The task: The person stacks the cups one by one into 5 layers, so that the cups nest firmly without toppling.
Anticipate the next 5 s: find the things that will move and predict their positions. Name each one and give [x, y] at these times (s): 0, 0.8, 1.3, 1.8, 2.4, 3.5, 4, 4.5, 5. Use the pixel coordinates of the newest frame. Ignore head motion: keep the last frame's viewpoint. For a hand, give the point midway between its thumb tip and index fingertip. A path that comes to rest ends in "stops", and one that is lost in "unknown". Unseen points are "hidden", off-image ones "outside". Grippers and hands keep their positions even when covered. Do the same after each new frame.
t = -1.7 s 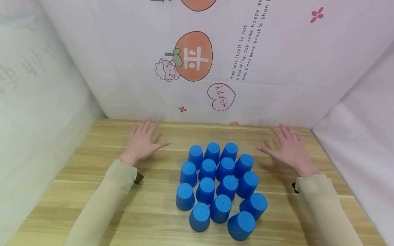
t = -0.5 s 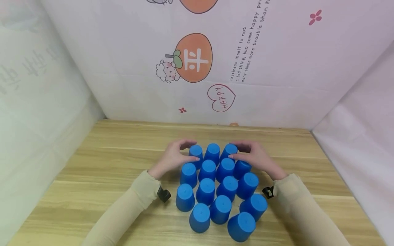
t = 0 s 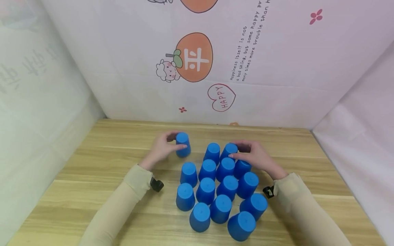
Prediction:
blue plastic cup: [183, 144] [160, 132] stops
blue plastic cup: [230, 152] [230, 146] [231, 141] [207, 118] [180, 126] [174, 132] stops
left hand: [188, 139] [162, 127] [163, 127] [162, 128] [162, 127] [163, 128] [163, 120] [185, 133] [195, 159]

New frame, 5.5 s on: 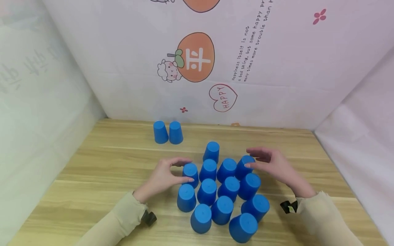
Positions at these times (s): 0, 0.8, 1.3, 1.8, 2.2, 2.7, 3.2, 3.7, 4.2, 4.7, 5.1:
blue plastic cup: [190, 174] [188, 163] [189, 134] stops
blue plastic cup: [245, 166] [246, 167] [246, 167] [246, 167] [246, 167] [246, 167] [246, 167] [245, 166] [238, 145] [221, 131] [210, 132]
left hand: [197, 170] [193, 155] [193, 128] [194, 126] [194, 127] [198, 126] [198, 150] [192, 185] [192, 192] stops
right hand: [251, 157] [253, 161] [253, 161] [253, 161] [253, 161] [252, 161] [252, 162] [252, 161] [247, 139] [229, 124] [215, 126]

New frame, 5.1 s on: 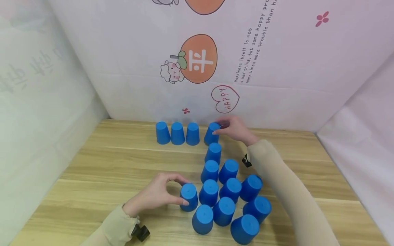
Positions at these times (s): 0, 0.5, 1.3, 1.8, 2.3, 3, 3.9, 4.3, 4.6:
blue plastic cup: [229, 170] [229, 170] [229, 170] [229, 170] [229, 170] [231, 158] [224, 134] stops
right hand: [217, 127] [211, 128] [229, 122] [241, 136] [236, 163] [238, 152] [230, 128] [228, 131] [227, 131]

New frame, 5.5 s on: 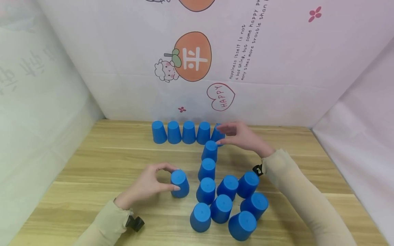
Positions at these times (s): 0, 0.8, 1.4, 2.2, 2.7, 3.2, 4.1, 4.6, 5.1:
blue plastic cup: [180, 183] [165, 137] [163, 117] stops
blue plastic cup: [210, 150] [210, 150] [210, 151] [211, 150] [214, 146] [218, 133] [217, 119] [214, 118] [213, 118]
left hand: [183, 180] [167, 133] [164, 112] [165, 108] [163, 107] [167, 111] [197, 149] [206, 160] [212, 163]
right hand: [221, 135] [216, 147] [216, 148] [216, 147] [221, 139] [227, 128] [224, 112] [220, 111] [219, 110]

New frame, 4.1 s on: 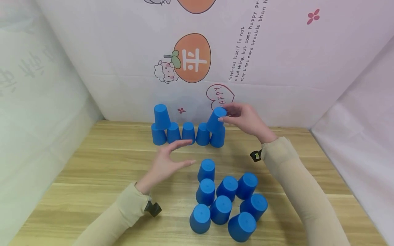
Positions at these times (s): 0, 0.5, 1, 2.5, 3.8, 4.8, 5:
blue plastic cup: [207, 169] [207, 169] [207, 169] [197, 156] [174, 105] [178, 116] [179, 117]
left hand: [197, 150] [206, 161] [212, 164] [202, 149] [176, 97] [182, 108] [183, 109]
right hand: [224, 113] [220, 112] [219, 111] [237, 136] [247, 167] [255, 180] [253, 180]

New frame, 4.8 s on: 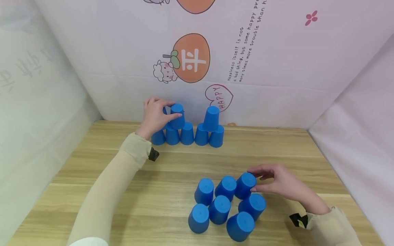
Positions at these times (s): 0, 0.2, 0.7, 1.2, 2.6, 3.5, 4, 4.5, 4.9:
blue plastic cup: [245, 185] [245, 185] [245, 180] [241, 170] [214, 134] [198, 108] [195, 116] stops
blue plastic cup: [204, 191] [204, 191] [204, 191] [204, 191] [204, 191] [205, 191] [205, 191] [205, 191] [198, 182]
left hand: [181, 108] [182, 109] [188, 111] [193, 130] [209, 183] [209, 186] [209, 186] [209, 186] [201, 176]
right hand: [253, 180] [252, 180] [252, 174] [250, 164] [221, 128] [205, 100] [199, 108] [200, 108] [210, 107]

